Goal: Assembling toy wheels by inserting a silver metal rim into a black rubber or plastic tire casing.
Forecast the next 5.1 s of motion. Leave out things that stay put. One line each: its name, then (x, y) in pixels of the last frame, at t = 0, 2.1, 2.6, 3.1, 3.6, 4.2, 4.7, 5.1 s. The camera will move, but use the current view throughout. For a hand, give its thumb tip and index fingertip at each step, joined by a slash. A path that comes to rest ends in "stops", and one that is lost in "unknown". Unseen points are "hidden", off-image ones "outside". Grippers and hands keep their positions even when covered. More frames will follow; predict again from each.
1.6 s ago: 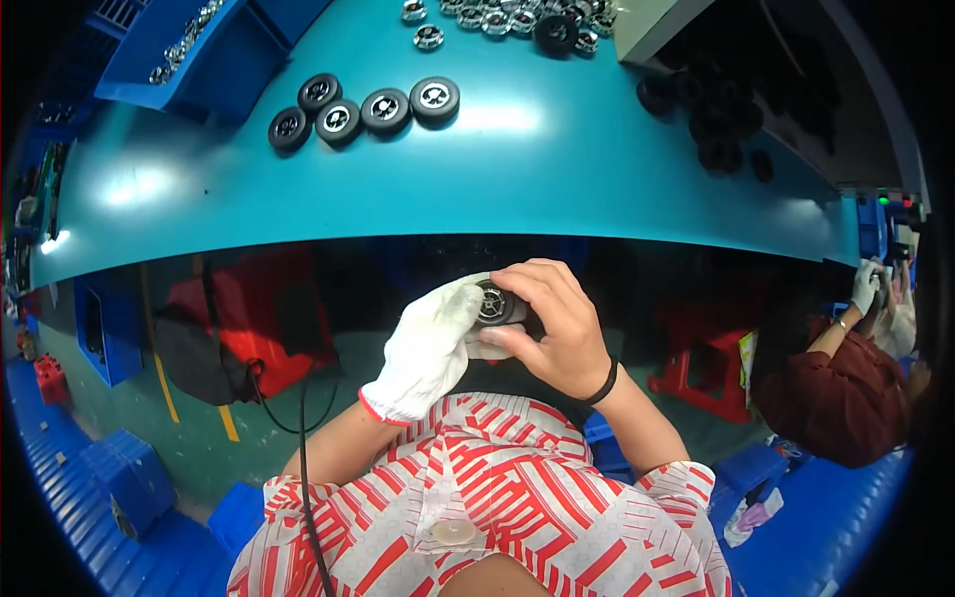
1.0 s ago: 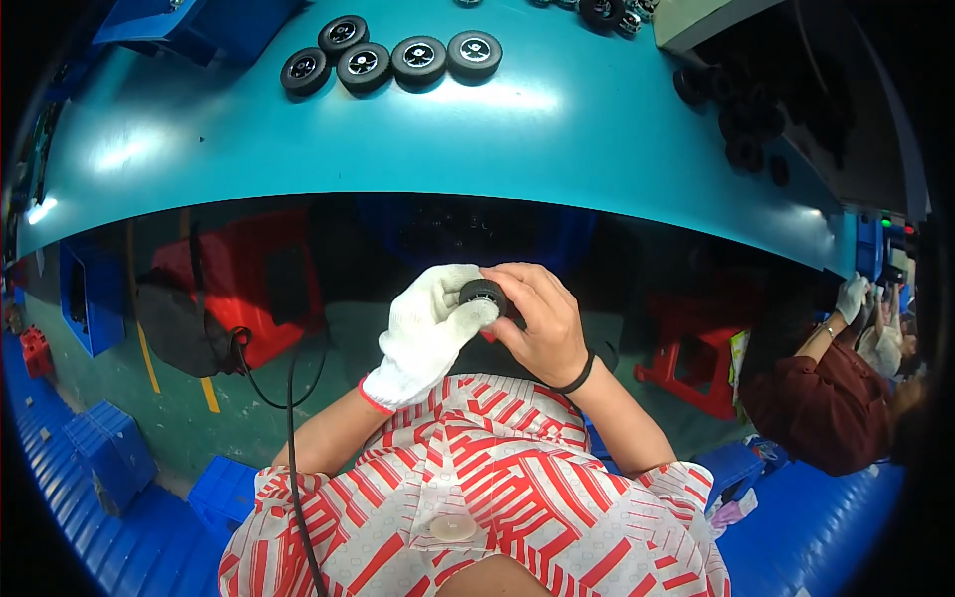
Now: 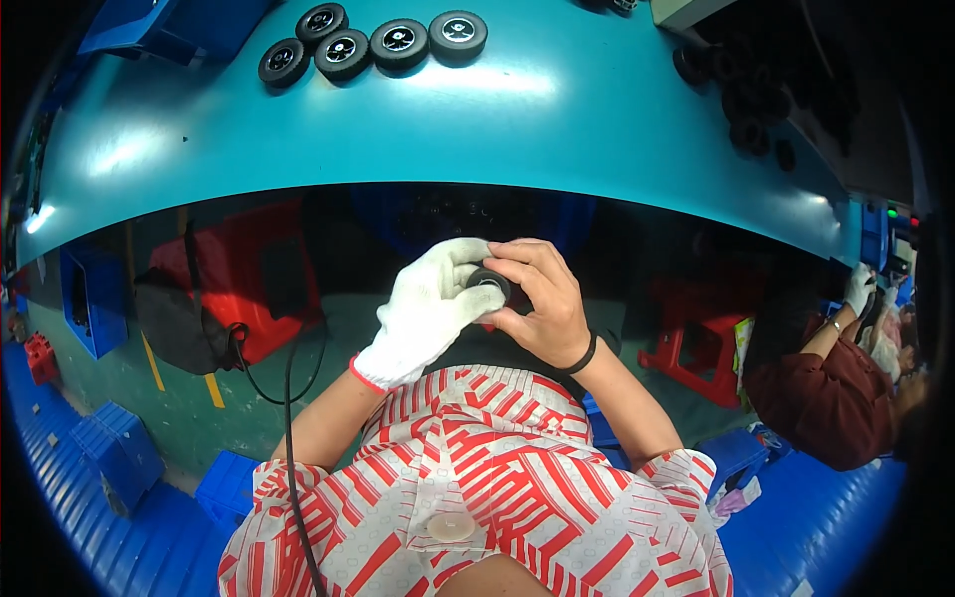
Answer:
black toy wheel with silver rim: (488, 288) (491, 275) (501, 271) (493, 270) (486, 274) (532, 244) (448, 60) (410, 54)
left hand: (496, 289)/(488, 247) (497, 280)/(487, 239) (480, 270)/(481, 243) (481, 271)/(478, 244) (489, 300)/(482, 235) (467, 281)/(464, 218) (474, 296)/(477, 236) (479, 283)/(483, 231)
right hand: (484, 308)/(490, 261) (488, 294)/(495, 245) (488, 299)/(504, 242) (492, 296)/(490, 247) (496, 303)/(507, 257) (532, 262)/(554, 208) (447, 88)/(454, 27) (551, 6)/outside

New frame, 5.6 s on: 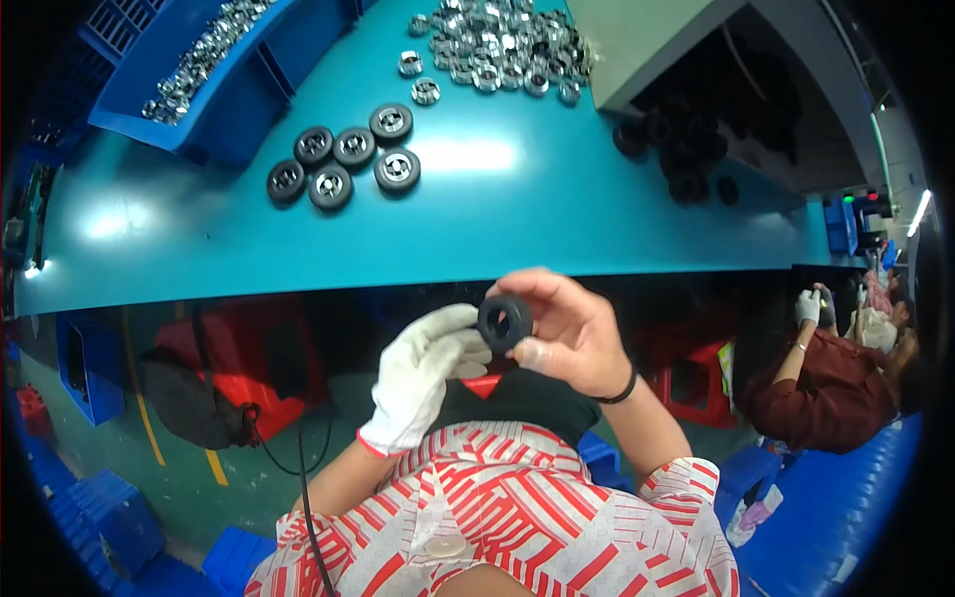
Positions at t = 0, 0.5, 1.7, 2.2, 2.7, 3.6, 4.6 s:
black rubber tire: (504, 321) (516, 353) (484, 350) (472, 352) (446, 344) (460, 350) (485, 348)
silver metal rim: (569, 93) (569, 93) (569, 93) (569, 93) (562, 94) (559, 167) (500, 355)
left hand: (460, 338)/(471, 313) (487, 357)/(479, 329) (477, 366)/(477, 327) (468, 368)/(474, 315) (435, 359)/(454, 308) (439, 359)/(473, 311) (486, 367)/(481, 315)
right hand: (519, 344)/(506, 276) (526, 381)/(515, 327) (487, 375)/(494, 326) (499, 357)/(507, 316) (574, 106)/(571, 91) (570, 162)/(566, 156) (509, 368)/(511, 339)

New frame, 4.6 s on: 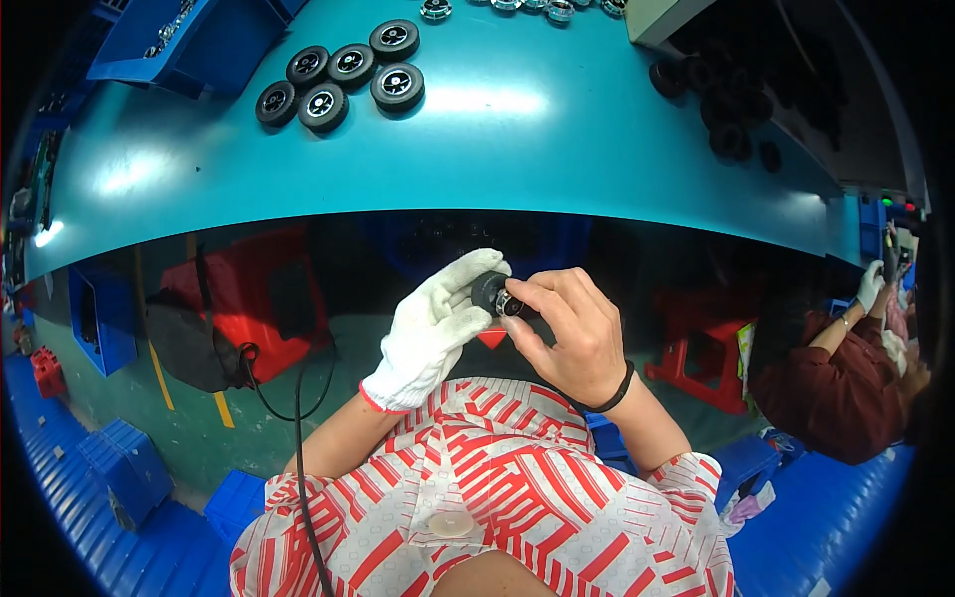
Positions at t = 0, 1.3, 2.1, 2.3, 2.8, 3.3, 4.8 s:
black rubber tire: (491, 293) (489, 307) (485, 293) (482, 275) (473, 286) (478, 294) (485, 297)
silver metal rim: (507, 301) (490, 311) (484, 284) (482, 276) (481, 286) (479, 296) (485, 298)
left hand: (490, 313)/(492, 257) (499, 317)/(492, 284) (488, 292)/(481, 266) (472, 276)/(481, 255) (483, 289)/(474, 264) (490, 300)/(479, 264) (495, 302)/(483, 270)
right hand: (517, 318)/(521, 285) (506, 315)/(508, 291) (504, 305)/(495, 275) (493, 306)/(497, 256) (483, 310)/(489, 269) stops

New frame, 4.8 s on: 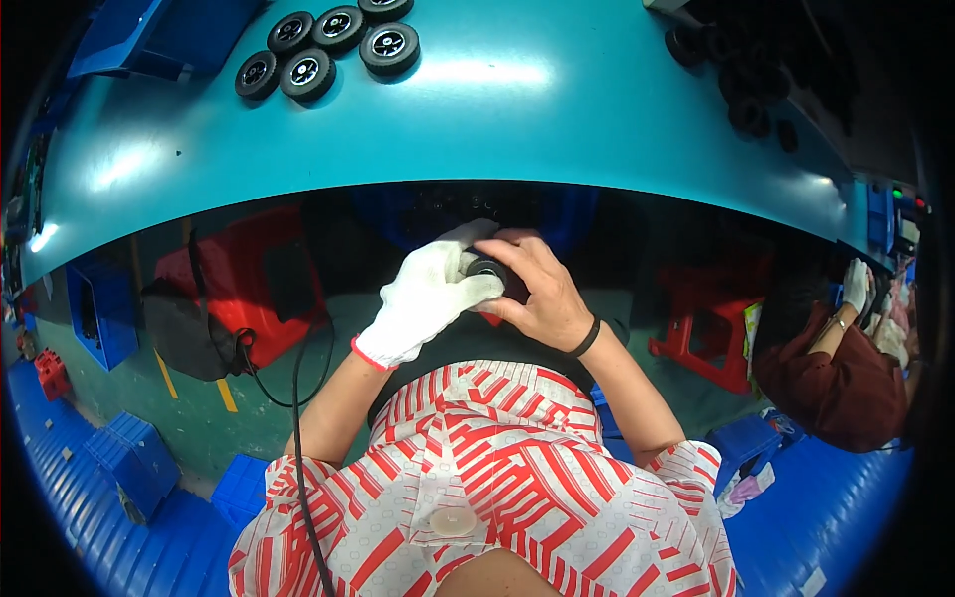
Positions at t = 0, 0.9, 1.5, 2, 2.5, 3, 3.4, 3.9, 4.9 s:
left hand: (498, 280)/(485, 246) (482, 276)/(489, 248) (479, 261)/(480, 234) (480, 259)/(474, 234) (462, 256)/(470, 242) (462, 250)/(468, 236) (424, 240)/(437, 233) (473, 271)/(472, 243) (471, 265)/(480, 248)
right hand: (486, 296)/(491, 245) (502, 284)/(495, 254) (489, 284)/(499, 234) (488, 281)/(493, 238) (482, 291)/(493, 244) (489, 289)/(498, 235) (540, 268)/(487, 249) (520, 265)/(486, 249) (507, 262)/(494, 253)

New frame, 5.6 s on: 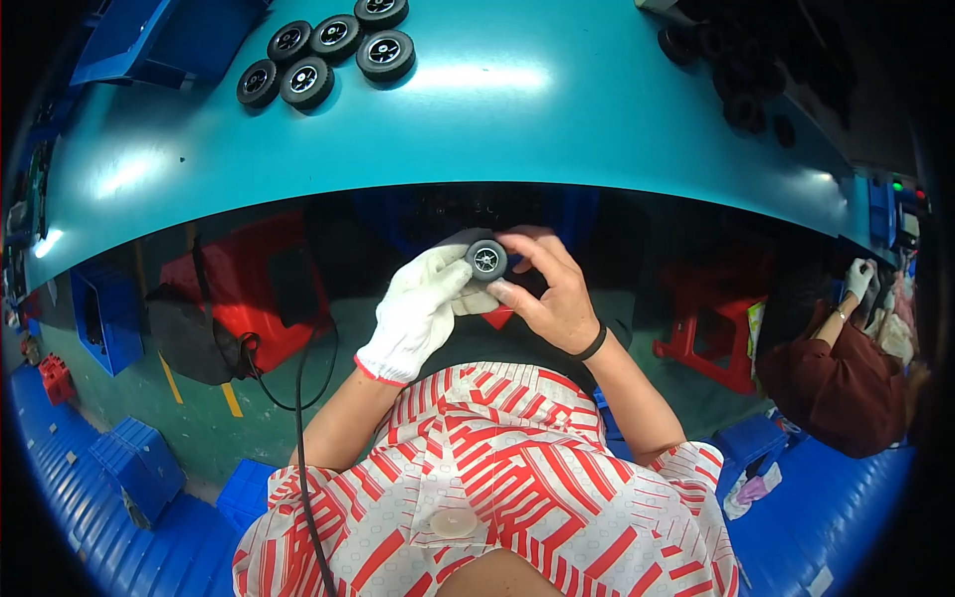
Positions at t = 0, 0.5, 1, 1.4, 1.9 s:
black rubber tire: (486, 260) (484, 166) (419, 100) stops
silver metal rim: (486, 260) (483, 165) (420, 97) stops
black rubber tire: hidden hidden hidden (641, 181) (493, 267)
left hand: (463, 263)/(482, 247) (466, 263)/(475, 233) (469, 263)/(470, 226) (507, 266)/(511, 235) (467, 271)/(479, 240)
right hand: (496, 289)/(504, 238) (490, 210)/(506, 136) (677, 98)/(720, 70) (623, 213)/(657, 148) (497, 296)/(505, 235)

